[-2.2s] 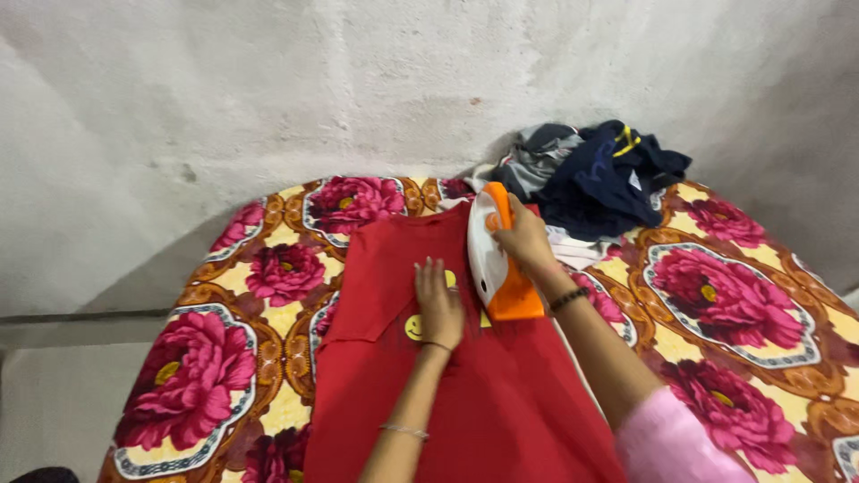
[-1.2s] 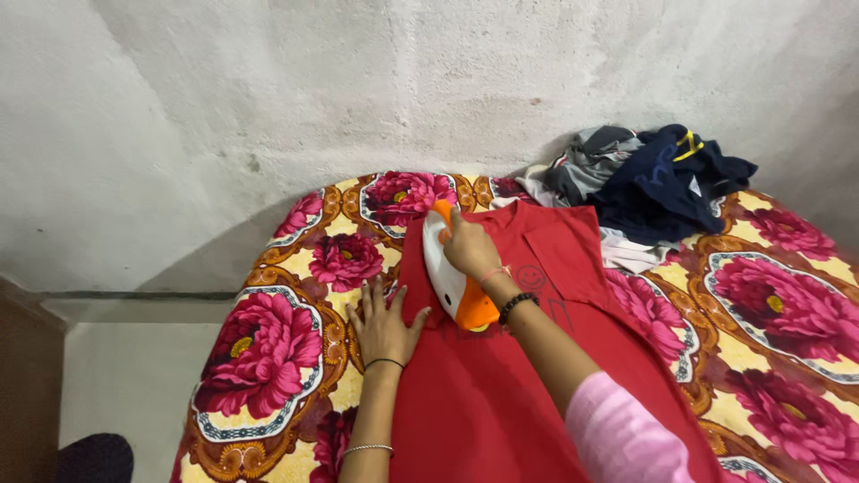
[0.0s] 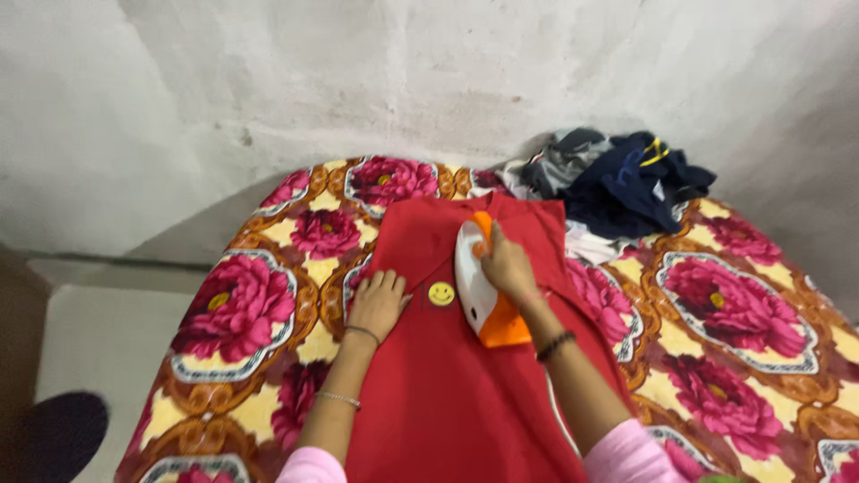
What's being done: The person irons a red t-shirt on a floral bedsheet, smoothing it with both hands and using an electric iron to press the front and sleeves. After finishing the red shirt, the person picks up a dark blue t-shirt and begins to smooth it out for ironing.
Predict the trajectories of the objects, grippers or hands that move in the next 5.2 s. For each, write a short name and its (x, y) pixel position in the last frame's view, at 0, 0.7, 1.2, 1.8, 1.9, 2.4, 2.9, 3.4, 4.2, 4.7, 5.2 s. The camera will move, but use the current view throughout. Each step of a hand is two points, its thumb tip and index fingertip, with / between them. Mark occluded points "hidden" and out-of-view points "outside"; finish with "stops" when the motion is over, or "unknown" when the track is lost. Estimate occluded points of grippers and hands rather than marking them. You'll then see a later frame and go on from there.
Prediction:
orange and white electric iron: (489, 282) (482, 385) (411, 408) (603, 440) (629, 468) outside outside outside outside outside (652, 470)
left hand: (410, 298)/(399, 287) (362, 359)/(359, 326) (347, 361)/(353, 330) (453, 371)/(441, 336) (509, 396)/(494, 355) outside/(578, 434) (457, 452)/(432, 405) outside/(310, 440) outside/(290, 452) (483, 453)/(463, 406) (534, 422)/(522, 377)
right hand: (488, 252)/(498, 219) (475, 355)/(485, 300) (401, 386)/(402, 321) (603, 409)/(609, 351) (630, 439)/(631, 370) outside outside/(563, 417) outside/(439, 469) outside outside/(638, 431) (647, 443)/(650, 375)

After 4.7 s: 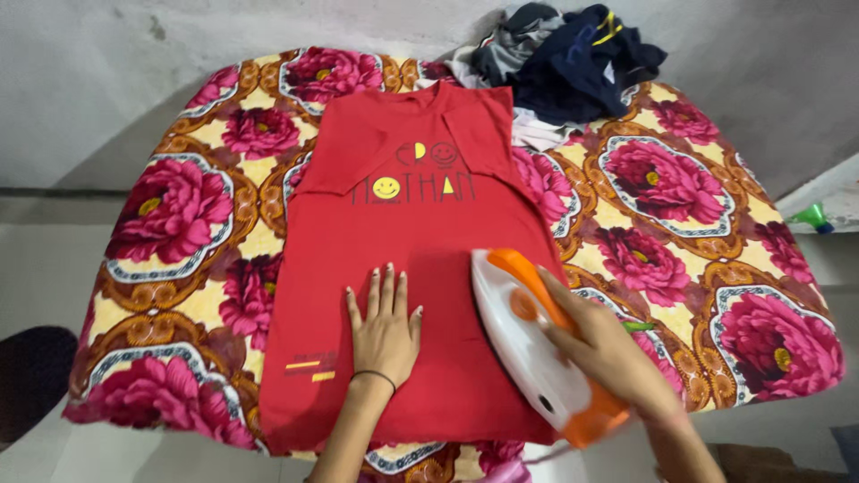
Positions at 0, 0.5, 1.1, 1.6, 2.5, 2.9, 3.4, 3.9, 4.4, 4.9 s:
orange and white electric iron: (544, 343) (555, 302) (504, 139) (508, 145) (496, 117) (491, 120) (489, 130) (462, 121) (365, 137) (379, 128)
left hand: (417, 312)/(397, 276) (464, 285)/(454, 249) (464, 154)/(459, 131) (463, 158)/(466, 136) (469, 167)/(470, 160) (471, 161)/(463, 160) (458, 157)/(447, 128) (402, 142)/(395, 119) (325, 161)/(317, 139) (336, 155)/(314, 134)
right hand: (545, 333)/(540, 267) (551, 281)/(559, 227) (494, 100)/(507, 65) (496, 114)/(505, 82) (490, 92)/(487, 59) (484, 100)/(482, 64) (481, 109)/(481, 75) (457, 92)/(461, 60) (345, 104)/(348, 76) (362, 95)/(370, 66)

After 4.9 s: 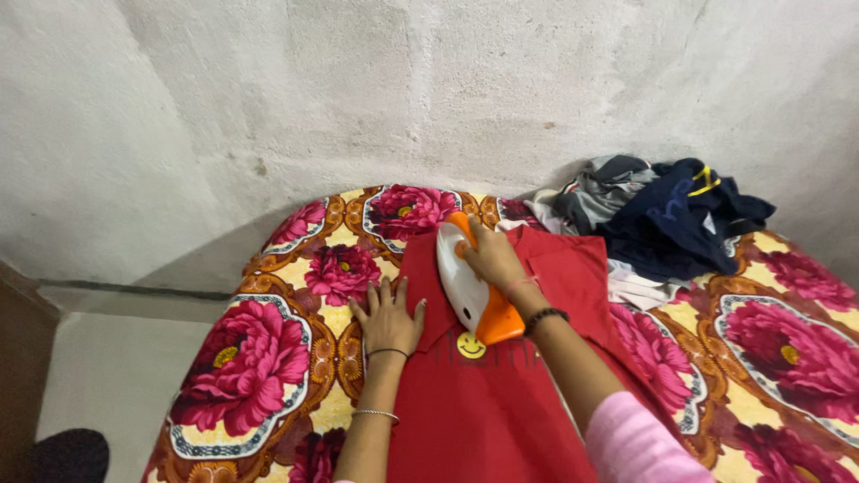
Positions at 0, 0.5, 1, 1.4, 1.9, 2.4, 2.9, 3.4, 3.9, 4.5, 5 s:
orange and white electric iron: (474, 279) (500, 311) (532, 379) (545, 454) (506, 473) outside outside (731, 424) (732, 429) (785, 404) (785, 404)
red t-shirt with smiley print: (513, 396) (513, 396) (513, 396) (513, 396) (513, 396) (513, 396) (513, 396) (513, 396) (513, 396) (514, 399) (510, 377)
left hand: (422, 301)/(400, 275) (429, 305)/(409, 280) (467, 409)/(448, 359) (424, 439)/(393, 389) (399, 453)/(384, 411) outside outside outside outside (426, 271)/(408, 254) (419, 253)/(412, 244)
right hand: (460, 245)/(470, 214) (494, 279)/(502, 244) (541, 371)/(547, 317) outside/(558, 406) outside/(530, 466) outside outside outside outside (617, 262)/(629, 251) (597, 244)/(606, 239)

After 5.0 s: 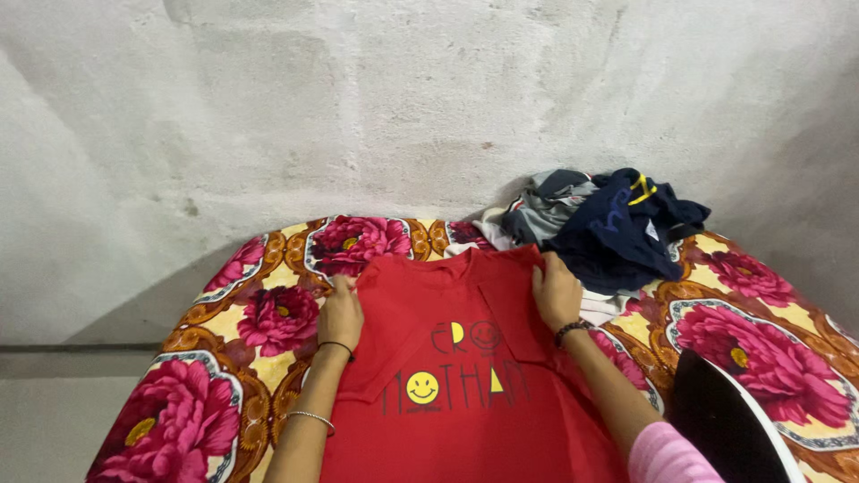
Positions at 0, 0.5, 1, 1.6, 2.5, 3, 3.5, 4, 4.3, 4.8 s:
red t-shirt with smiley print: (463, 416) (385, 387) (357, 339) (354, 371) outside outside outside outside (399, 459) (382, 362)
left hand: (356, 294)/(349, 285) (234, 241)/(249, 219) (244, 261)/(243, 229) (222, 333)/(204, 308) outside outside outside (249, 424)/(229, 408) (211, 379)/(198, 382) (283, 244)/(277, 236)
right hand: (535, 267)/(543, 260) (486, 187)/(493, 180) (414, 226)/(410, 206) (447, 322)/(442, 284) outside outside outside (539, 462)/(534, 416) (526, 353)/(513, 325) (447, 211)/(448, 199)

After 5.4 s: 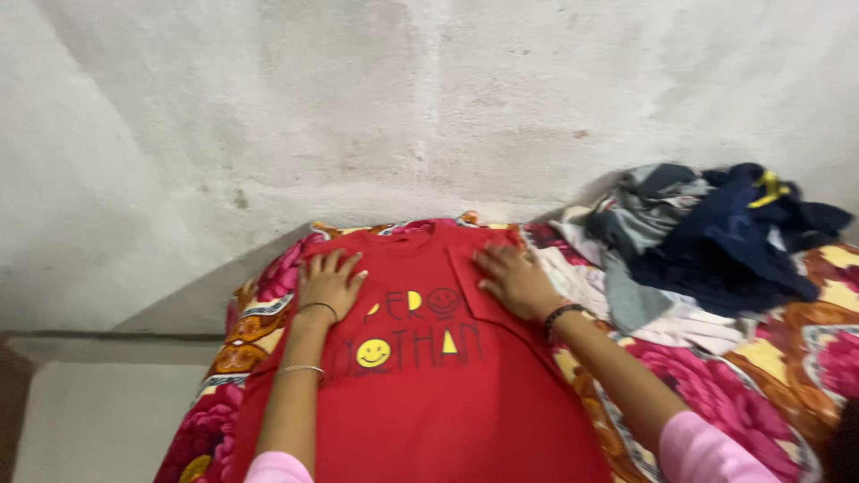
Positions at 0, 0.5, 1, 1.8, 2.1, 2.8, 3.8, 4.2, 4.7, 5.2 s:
navy t-shirt with Focus print: (738, 239) (738, 239) (738, 239) (738, 239) (738, 239) (738, 248) outside outside outside outside
left hand: (363, 275)/(353, 248) (574, 379)/(570, 318) outside outside outside (738, 280)/(701, 235) (788, 429)/(766, 401) outside outside outside
right hand: (486, 281)/(484, 254) (597, 376)/(588, 329) outside outside outside (776, 315)/(776, 260) outside outside outside outside

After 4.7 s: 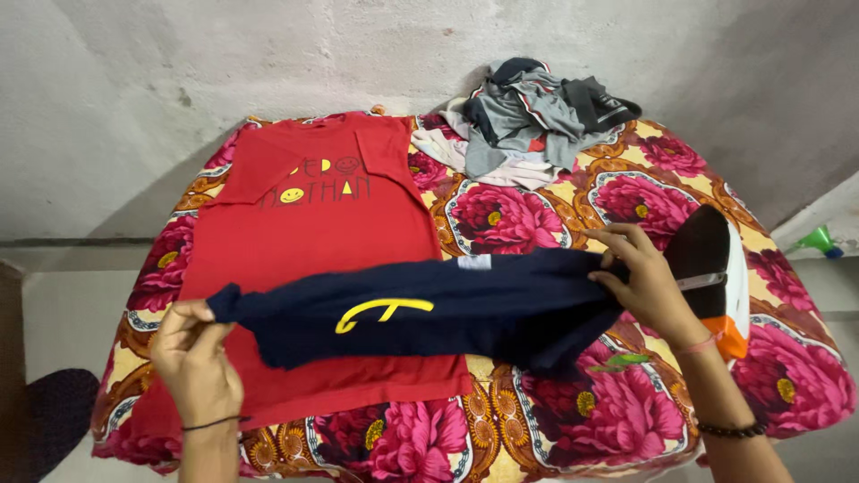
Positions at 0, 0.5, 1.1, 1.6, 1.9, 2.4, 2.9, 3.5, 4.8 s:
navy t-shirt with Focus print: (429, 311) (433, 322) (410, 227) (412, 242) (404, 243) (411, 259) (410, 282) (416, 291) (413, 249)
left hand: (227, 318)/(210, 314) (325, 296)/(313, 249) (309, 192)/(289, 163) (297, 291)/(284, 300) (311, 314)/(304, 278) (304, 365)/(312, 322) (265, 366)/(276, 339) (346, 279)/(344, 253) (580, 181)/(588, 176)
right hand: (593, 281)/(586, 236) (576, 299)/(580, 285) (517, 183)/(530, 159) (529, 272)/(530, 274) (508, 309)/(516, 254) (520, 361)/(509, 307) (590, 384)/(576, 370) (556, 259)/(550, 247) (588, 213)/(597, 192)

